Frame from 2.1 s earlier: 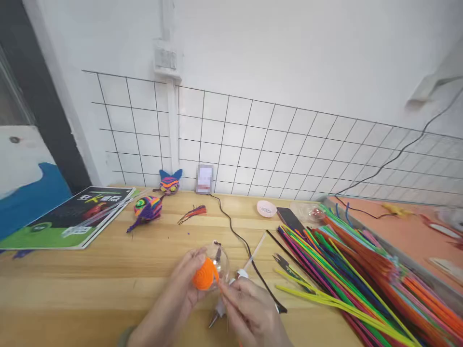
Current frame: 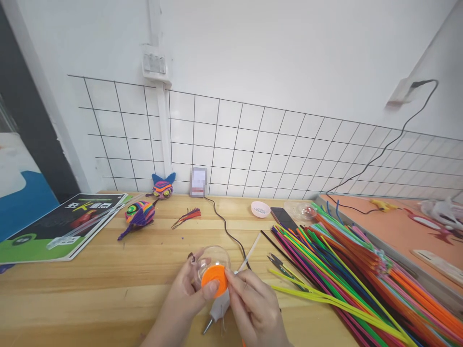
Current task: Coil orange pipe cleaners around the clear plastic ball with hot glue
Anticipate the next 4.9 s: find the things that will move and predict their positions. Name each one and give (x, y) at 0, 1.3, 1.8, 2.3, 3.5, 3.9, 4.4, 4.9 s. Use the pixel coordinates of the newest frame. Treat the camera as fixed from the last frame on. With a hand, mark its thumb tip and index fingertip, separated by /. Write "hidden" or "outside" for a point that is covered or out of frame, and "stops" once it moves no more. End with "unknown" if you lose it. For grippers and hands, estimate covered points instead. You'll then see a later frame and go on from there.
clear plastic ball: (213, 269) (215, 270) (214, 272) (213, 276) stops
coiled orange pipe cleaner: (214, 280) (217, 280) (214, 284) (211, 289) (208, 294) (210, 295) (209, 297) (209, 292)
left hand: (217, 276)/(205, 251) (212, 265)/(209, 255) (205, 259)/(212, 258) (206, 262)/(208, 256) (211, 269)/(212, 262) (213, 270)/(215, 260) (212, 272)/(209, 257) (210, 271)/(208, 256)
right hand: (235, 288)/(221, 269) (234, 284)/(220, 265) (231, 287)/(218, 269) (226, 291)/(213, 275) (226, 294)/(208, 282) (226, 294)/(210, 280) (224, 295)/(210, 283) (226, 294)/(213, 277)

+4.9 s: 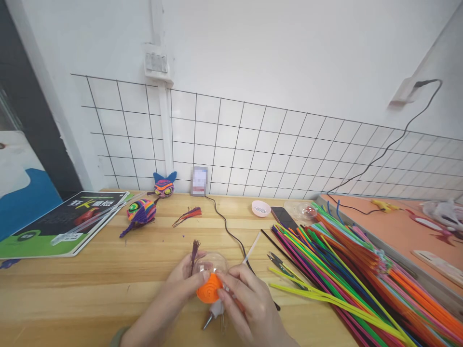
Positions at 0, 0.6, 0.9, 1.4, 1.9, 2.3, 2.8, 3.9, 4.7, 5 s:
clear plastic ball: (211, 275) (201, 261) (202, 263) (214, 278) (217, 280) (214, 282) (212, 281) (184, 248) (187, 254) (187, 257)
coiled orange pipe cleaner: (209, 288) (199, 269) (199, 270) (212, 290) (215, 293) (212, 297) (209, 296) (178, 254) (181, 258) (183, 261)
white hot glue gun: (218, 307) (218, 307) (218, 307) (218, 307) (218, 307) (218, 307) (218, 307) (239, 252) (232, 267) (229, 271)
left hand: (210, 268)/(208, 253) (197, 251)/(200, 243) (197, 251)/(202, 244) (214, 271)/(218, 262) (214, 270)/(219, 259) (213, 272)/(214, 260) (215, 274)/(217, 267) (180, 240)/(187, 230) (184, 242)/(191, 238) (185, 243)/(191, 240)
right hand: (226, 291)/(213, 274) (242, 266)/(238, 247) (248, 259)/(246, 238) (231, 274)/(227, 278) (231, 277)/(232, 290) (227, 283)/(227, 295) (227, 284)/(224, 292) (240, 262)/(239, 269) (231, 283)/(223, 285) (229, 285)/(221, 277)

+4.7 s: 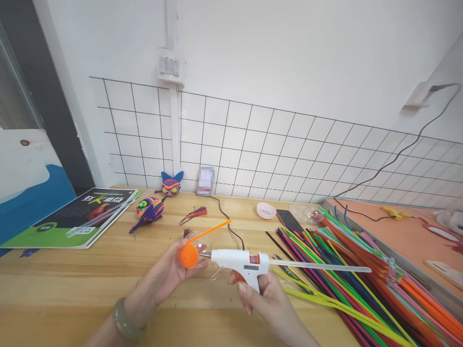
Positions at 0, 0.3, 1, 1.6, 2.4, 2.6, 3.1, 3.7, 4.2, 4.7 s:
coiled orange pipe cleaner: (189, 255) (190, 258) (193, 263) (193, 263) (191, 261) (191, 261) (191, 261) (192, 261) (191, 260) (183, 248)
white hot glue gun: (242, 264) (238, 269) (238, 269) (239, 270) (238, 270) (238, 270) (238, 270) (238, 270) (250, 259) (234, 280)
left hand: (192, 240)/(198, 237) (192, 241)/(198, 238) (195, 245)/(199, 239) (196, 244)/(201, 240) (195, 243)/(202, 240) (194, 244)/(201, 239) (194, 244)/(202, 242) (194, 244)/(201, 240) (194, 244)/(200, 239) (184, 235)/(191, 228)
right hand: (239, 281)/(230, 283) (235, 283)/(228, 275) (237, 282)/(227, 268) (237, 284)/(227, 267) (237, 283)/(227, 273) (236, 282)/(229, 280) (236, 283)/(226, 269) (237, 282)/(227, 275) (244, 269)/(238, 273) (234, 279)/(248, 296)

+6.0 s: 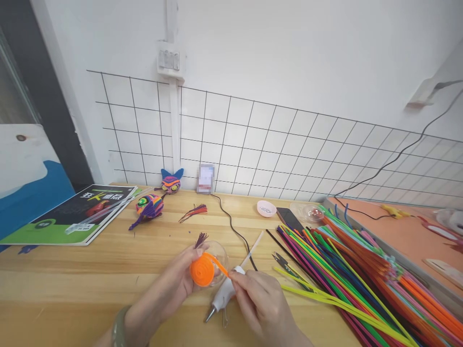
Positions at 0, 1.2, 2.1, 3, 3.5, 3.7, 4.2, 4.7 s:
clear plastic ball: (210, 264) (210, 257) (218, 256) (224, 261) (223, 266) (223, 266) (220, 274) (219, 276)
coiled orange pipe cleaner: (203, 270) (208, 264) (219, 262) (227, 271) (224, 277) (225, 278) (219, 288) (219, 290)
left hand: (205, 249)/(211, 250) (202, 247)/(208, 240) (211, 253)/(210, 241) (217, 265)/(213, 245) (212, 250)/(213, 255) (213, 252)/(211, 241) (220, 265)/(215, 253) (219, 268)/(215, 249)
right hand: (240, 285)/(227, 277) (227, 295)/(214, 275) (233, 288)/(232, 257) (244, 282)/(238, 256) (242, 283)/(232, 258) (243, 284)/(230, 261) (238, 290)/(220, 268) (234, 287)/(226, 276)

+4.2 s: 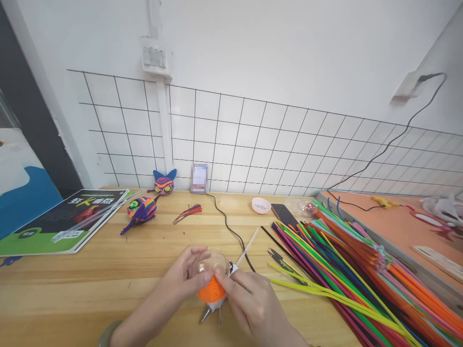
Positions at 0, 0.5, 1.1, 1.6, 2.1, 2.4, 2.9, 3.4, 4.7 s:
clear plastic ball: (213, 275) (213, 276) (212, 279) (203, 267) (208, 275) (210, 278) (193, 254) (188, 251) (192, 256)
coiled orange pipe cleaner: (212, 289) (212, 291) (209, 295) (200, 276) (205, 286) (207, 289) (190, 260) (185, 255) (188, 264)
white hot glue gun: (220, 297) (220, 297) (220, 297) (220, 297) (220, 297) (220, 297) (228, 287) (228, 267) (240, 268)
left hand: (212, 266)/(208, 253) (212, 268)/(208, 249) (213, 272)/(211, 253) (199, 254)/(202, 243) (205, 264)/(208, 253) (207, 267)/(210, 256) (189, 243)/(194, 236) (183, 239)/(187, 234) (188, 246)/(195, 236)
right hand: (231, 289)/(213, 269) (227, 287)/(219, 277) (225, 289)/(216, 290) (249, 262)/(240, 253) (235, 281)/(226, 270) (235, 279)/(225, 274) (238, 273)/(246, 289) (233, 276)/(235, 287) (227, 273)/(228, 267)

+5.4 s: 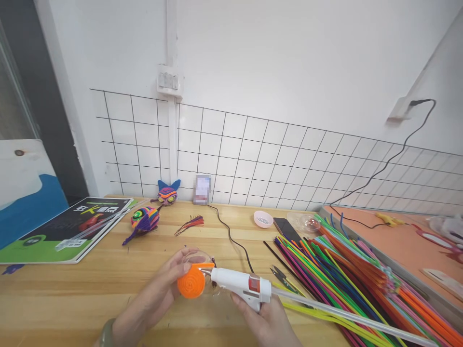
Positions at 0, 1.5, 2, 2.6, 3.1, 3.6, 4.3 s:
clear plastic ball: (195, 274) (195, 273) (195, 273) (194, 272) (187, 260) (191, 265) (211, 289)
coiled orange pipe cleaner: (191, 281) (191, 281) (190, 281) (190, 280) (180, 265) (187, 270) (207, 302)
white hot glue gun: (243, 287) (243, 286) (244, 287) (243, 287) (242, 279) (225, 321) (227, 322)
left hand: (191, 261)/(200, 251) (191, 261)/(200, 253) (190, 260)/(199, 251) (189, 260)/(198, 252) (180, 248)/(189, 242) (187, 250)/(190, 242) (207, 278)/(208, 261)
right hand: (234, 289)/(229, 286) (233, 290)/(230, 283) (234, 290)/(229, 283) (233, 290)/(227, 282) (236, 283)/(237, 307) (227, 302)/(244, 325) (239, 294)/(230, 292)

